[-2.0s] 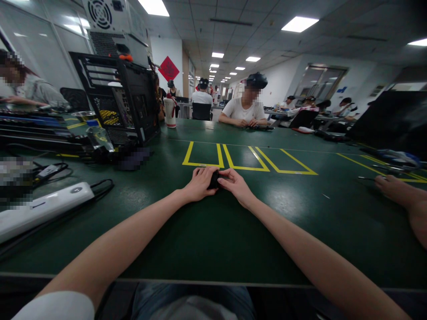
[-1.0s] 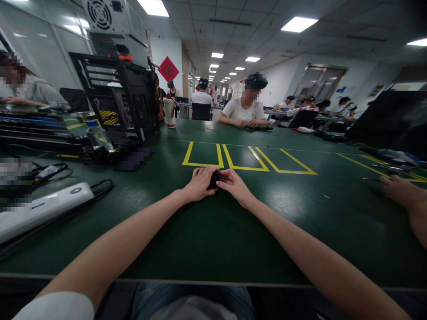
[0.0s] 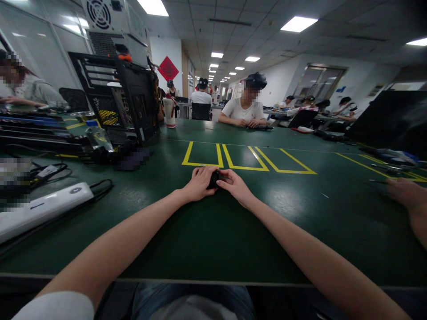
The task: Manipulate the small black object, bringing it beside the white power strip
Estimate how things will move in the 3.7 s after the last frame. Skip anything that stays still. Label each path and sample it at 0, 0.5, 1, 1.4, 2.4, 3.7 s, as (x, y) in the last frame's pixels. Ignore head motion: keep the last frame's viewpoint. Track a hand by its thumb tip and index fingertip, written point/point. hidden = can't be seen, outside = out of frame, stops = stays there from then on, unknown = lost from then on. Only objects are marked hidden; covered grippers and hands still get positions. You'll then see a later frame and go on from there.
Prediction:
left hand: (215, 190)/(220, 171) (215, 190)/(219, 171) (215, 189)/(219, 171) (215, 189)/(219, 171) (215, 189)/(220, 171) (217, 178)/(212, 164)

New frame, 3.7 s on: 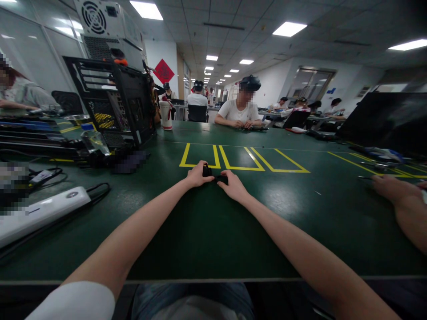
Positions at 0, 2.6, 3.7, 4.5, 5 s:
small black object: (211, 174) (84, 222) (210, 180) stops
left hand: (214, 179)/(209, 165) (102, 221)/(105, 208) (213, 191)/(217, 170) stops
right hand: (220, 183)/(221, 174) (314, 219)/(315, 216) (217, 180)/(215, 173) stops

